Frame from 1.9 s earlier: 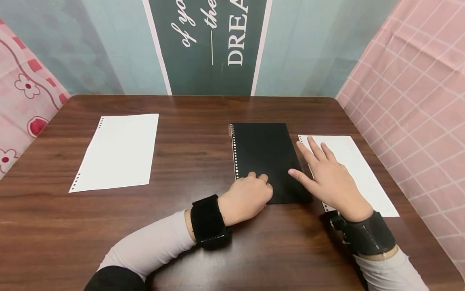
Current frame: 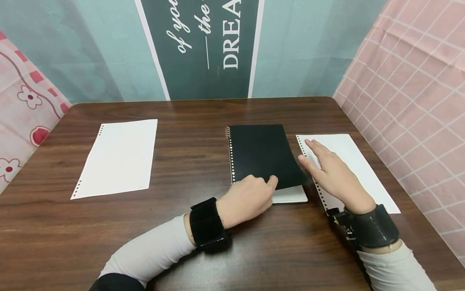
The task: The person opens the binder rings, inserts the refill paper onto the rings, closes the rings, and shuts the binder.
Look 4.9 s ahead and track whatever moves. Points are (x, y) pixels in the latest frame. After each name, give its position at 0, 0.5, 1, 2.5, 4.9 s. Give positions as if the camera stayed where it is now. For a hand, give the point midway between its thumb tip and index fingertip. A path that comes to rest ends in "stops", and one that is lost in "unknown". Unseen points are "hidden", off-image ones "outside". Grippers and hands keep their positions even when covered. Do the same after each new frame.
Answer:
black ring binder notebook: (265, 161) (264, 161) (262, 162) (262, 160) (247, 156)
left hand: (272, 194) (270, 194) (269, 195) (266, 190) (248, 176)
right hand: (309, 149) (315, 144) (319, 143) (311, 139) (268, 116)

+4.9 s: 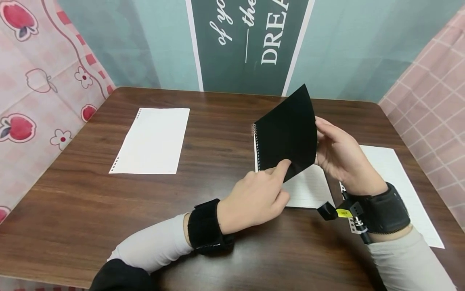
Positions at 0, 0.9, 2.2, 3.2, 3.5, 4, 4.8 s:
black ring binder notebook: (286, 156) (278, 156) (272, 159) (264, 161) (262, 160) (259, 161) (257, 160)
left hand: (288, 177) (278, 178) (244, 198) (239, 199) (235, 200) (232, 197) (222, 187)
right hand: (316, 116) (289, 109) (281, 120) unknown

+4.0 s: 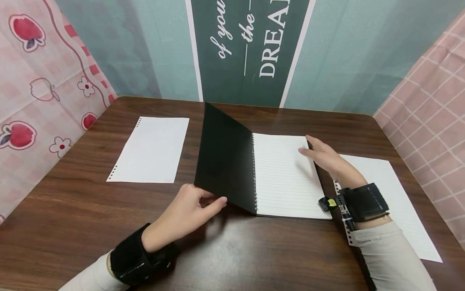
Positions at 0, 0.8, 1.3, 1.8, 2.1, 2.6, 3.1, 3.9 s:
left hand: (230, 205) (220, 195) (207, 195) (197, 203) (192, 206) (188, 203) (186, 207) (185, 209)
right hand: (309, 141) (298, 158) stops

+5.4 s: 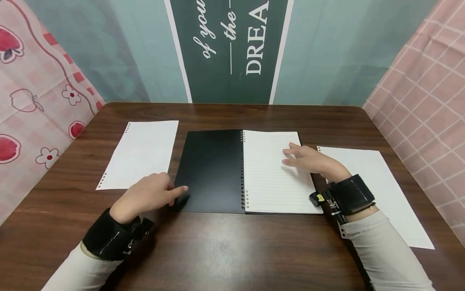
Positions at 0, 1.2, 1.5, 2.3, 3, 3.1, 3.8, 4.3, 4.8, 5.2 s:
left hand: (181, 200) (237, 150) (241, 133) (244, 126) (241, 131) (241, 132) (242, 135) (241, 132) stops
right hand: (288, 156) (275, 134) (267, 126) (247, 129) (246, 132) stops

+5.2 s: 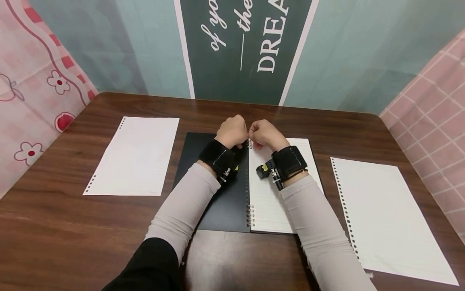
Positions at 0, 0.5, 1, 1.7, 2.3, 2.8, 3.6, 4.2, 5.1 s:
left hand: (248, 134) (249, 141) (248, 149) (249, 149) (249, 149) stops
right hand: (256, 137) (256, 138) (258, 147) (257, 148) (259, 148) (259, 148) (260, 148) (260, 149) (257, 140)

